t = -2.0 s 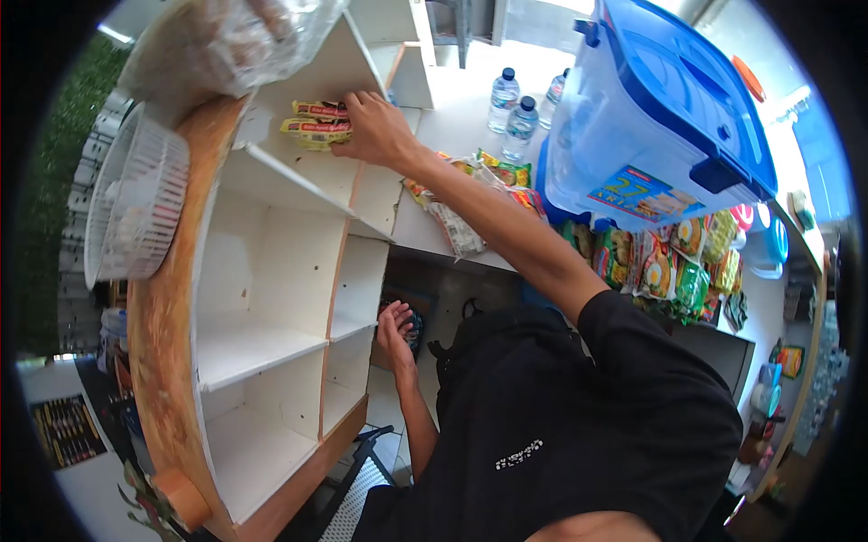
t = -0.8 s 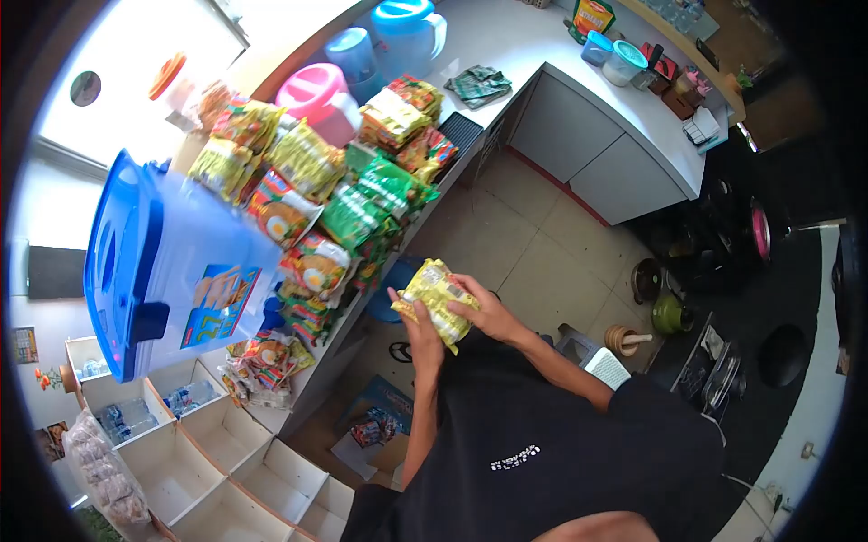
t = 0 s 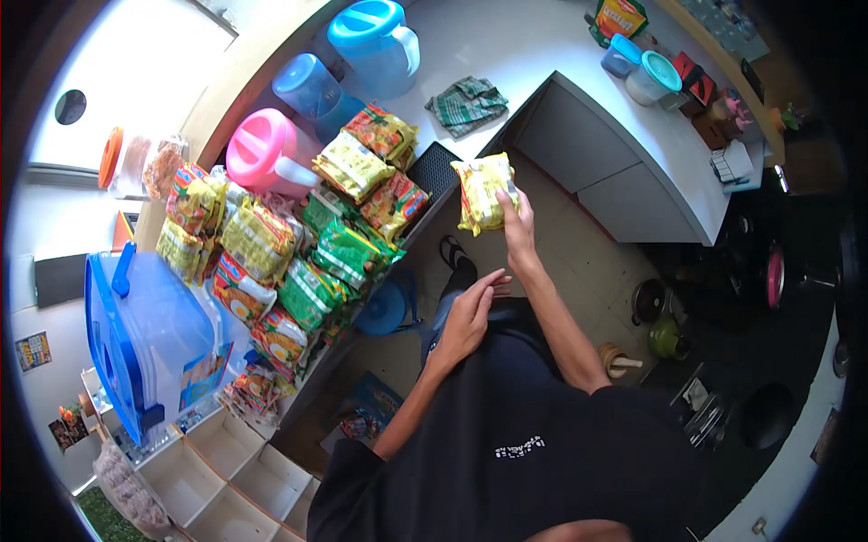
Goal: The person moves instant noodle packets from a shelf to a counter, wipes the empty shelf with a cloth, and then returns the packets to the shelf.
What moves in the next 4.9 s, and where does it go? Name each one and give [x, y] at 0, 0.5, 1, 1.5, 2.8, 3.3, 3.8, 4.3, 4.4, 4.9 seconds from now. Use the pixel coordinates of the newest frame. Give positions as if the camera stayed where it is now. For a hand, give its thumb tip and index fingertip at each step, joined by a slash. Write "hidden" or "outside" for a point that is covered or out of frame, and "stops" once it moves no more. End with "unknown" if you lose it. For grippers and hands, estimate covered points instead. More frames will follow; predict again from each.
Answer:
yellow instant noodle packets: [484, 192] [423, 109] [410, 111] [410, 111] hidden hidden hidden hidden hidden hidden
green checkered cloth: [467, 104] [467, 104] [474, 97] [464, 105] [347, 458] outside outside outside [280, 541] outside
left hand: [493, 288]/[502, 272] [385, 217]/[413, 231] [408, 214]/[428, 213] [445, 300]/[447, 297] [510, 418]/[516, 410] [469, 470]/[472, 461] outside outside stops
right hand: [501, 188]/[502, 183] [424, 99]/[435, 96] [431, 100]/[437, 87] [464, 113]/[461, 101] [347, 477]/[338, 469] outside outside outside outside outside

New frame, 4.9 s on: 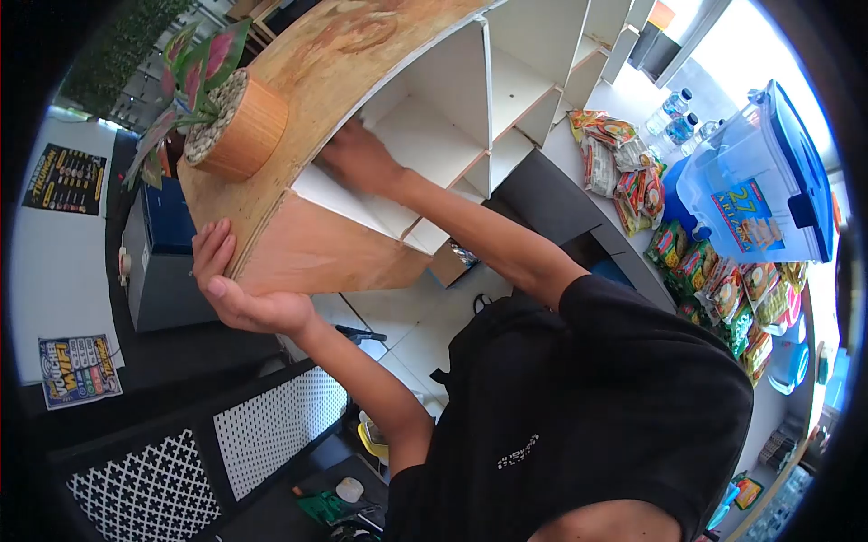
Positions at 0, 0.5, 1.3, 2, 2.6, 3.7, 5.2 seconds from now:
green checkered cloth: [413, 101] [413, 81] [519, 154] [489, 84] [482, 83] [560, 22] [578, 99]
left hand: [209, 286]/[232, 237] [209, 286]/[231, 239] [211, 292]/[230, 243] [210, 295]/[228, 248] [210, 296]/[225, 247] [206, 287]/[220, 249] [208, 285]/[202, 245]
right hand: [330, 154]/[307, 132] [379, 94]/[367, 73] [524, 175]/[519, 164] [468, 113]/[459, 96] [456, 110]/[447, 97] [560, 37]/[550, 30] [593, 106]/[585, 98]

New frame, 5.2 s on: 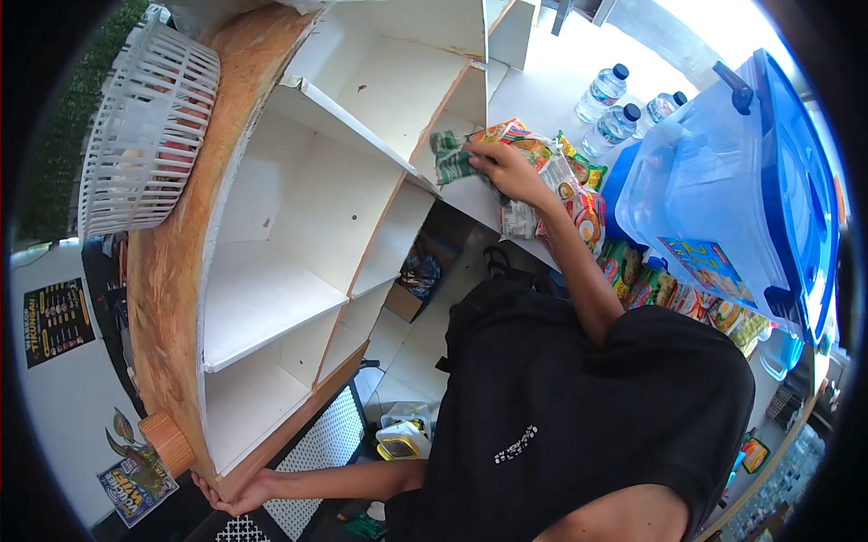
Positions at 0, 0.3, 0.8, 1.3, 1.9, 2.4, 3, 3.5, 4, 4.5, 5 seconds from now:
green checkered cloth: [452, 157] [456, 126] [450, 133] [437, 155] hidden hidden [390, 237] [376, 313] [357, 308] [369, 272] [382, 344]
right hand: [473, 161]/[463, 150] [419, 138]/[414, 125] [436, 160]/[422, 143] [433, 183]/[417, 176] [388, 220]/[391, 209] [385, 254]/[370, 249] [387, 259]/[365, 251] [390, 320]/[385, 310] [353, 333]/[336, 321] [370, 294]/[360, 282] [399, 343]/[388, 339]

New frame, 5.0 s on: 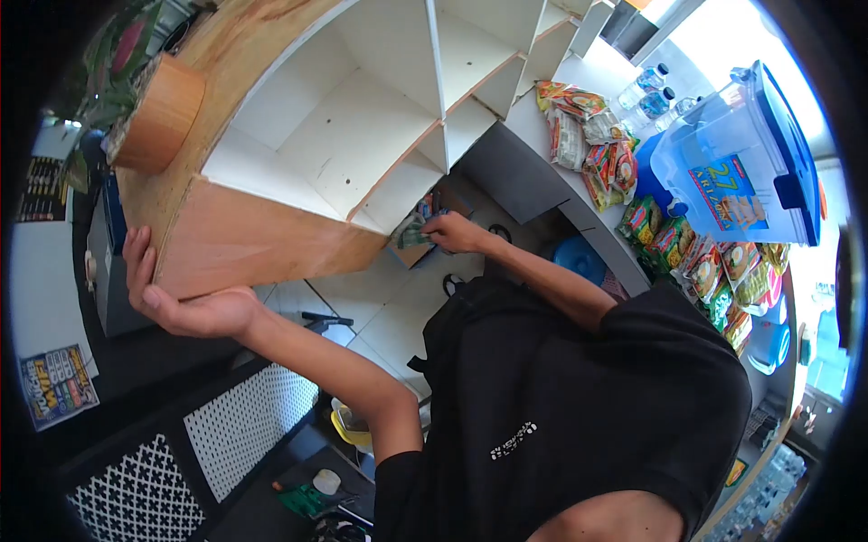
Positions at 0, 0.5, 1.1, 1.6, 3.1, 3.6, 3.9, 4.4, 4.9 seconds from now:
green checkered cloth: [414, 234] [487, 90] outside [579, 62] [370, 264] [312, 275] [249, 254] [558, 301] [584, 409]
left hand: [143, 299]/[153, 246] [147, 299]/[153, 251] [150, 301]/[155, 254] [148, 303]/[155, 253] [146, 337]/[152, 242] [152, 331]/[152, 243] [158, 326]/[154, 252] [164, 346]/[138, 243] [513, 308]/[508, 304]
right hand: [434, 235]/[421, 230] [480, 113]/[488, 92] outside [587, 53]/[583, 53] [390, 268]/[369, 272] [343, 260]/[325, 263] [307, 264]/[283, 249] [563, 310]/[561, 302] [591, 404]/[588, 400]

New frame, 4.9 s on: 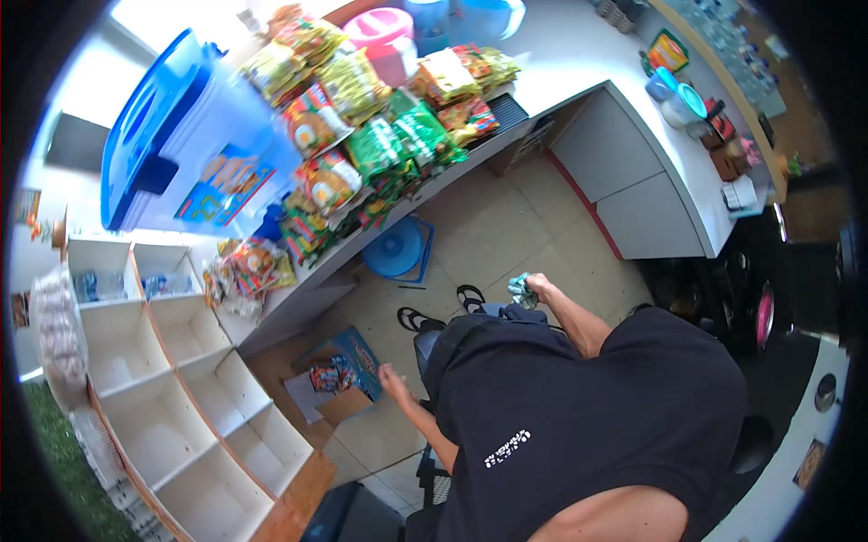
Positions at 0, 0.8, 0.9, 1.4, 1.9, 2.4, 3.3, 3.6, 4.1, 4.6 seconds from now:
green checkered cloth: [522, 289] [532, 164] [539, 127] [533, 88] stops
yellow instant noodle packets: [445, 76] [445, 76] [445, 76] [445, 76] [445, 76] [439, 74] [380, 96] [247, 238] [130, 342] [124, 340]
left hand: [384, 367]/[385, 364] [359, 314]/[362, 314] [360, 311]/[364, 310] [403, 316]/[411, 317] [441, 86]/[439, 82] [440, 82]/[428, 89] [405, 132]/[368, 130] [273, 256]/[231, 283] [156, 342]/[142, 355] [140, 341]/[138, 347]
right hand: [519, 279]/[513, 282] [548, 160]/[535, 152] [555, 124]/[543, 118] [520, 123]/[514, 125] [474, 80]/[477, 85] [462, 74]/[459, 85] [417, 114]/[415, 80] [286, 248]/[270, 194] [145, 343]/[131, 319] [140, 329]/[131, 312]

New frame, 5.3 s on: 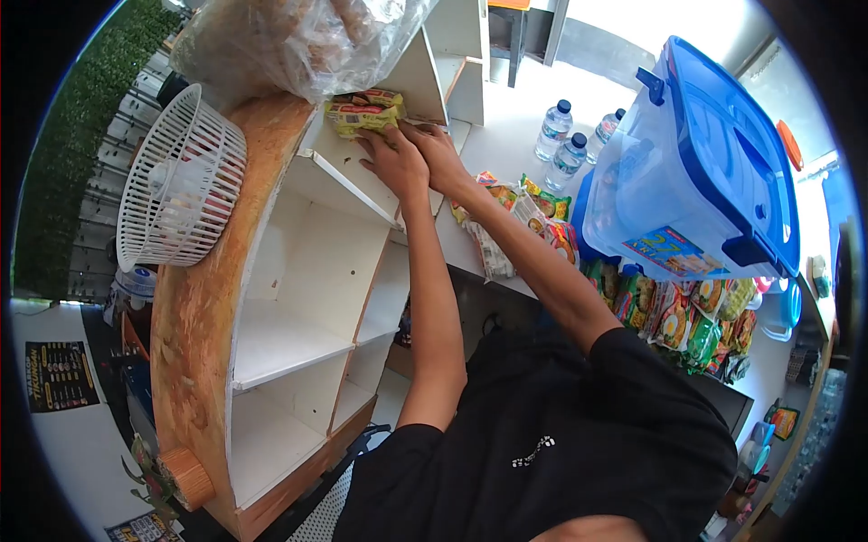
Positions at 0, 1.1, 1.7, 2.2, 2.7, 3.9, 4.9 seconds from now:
yellow instant noodle packets: [735, 298] [735, 298] [735, 298] [744, 303] [650, 326] [367, 146] [349, 143]
left hand: [390, 126]/[359, 132] [590, 321]/[588, 309] [740, 329]/[735, 299] [741, 335]/[739, 304] [641, 344]/[629, 315] [390, 163]/[355, 166] [385, 150]/[334, 153]
right hand: [405, 154]/[399, 123] [691, 361]/[685, 349] [742, 303]/[733, 303] [748, 314]/[755, 313] [661, 368]/[690, 332] [409, 161]/[420, 138] [437, 219]/[432, 194]

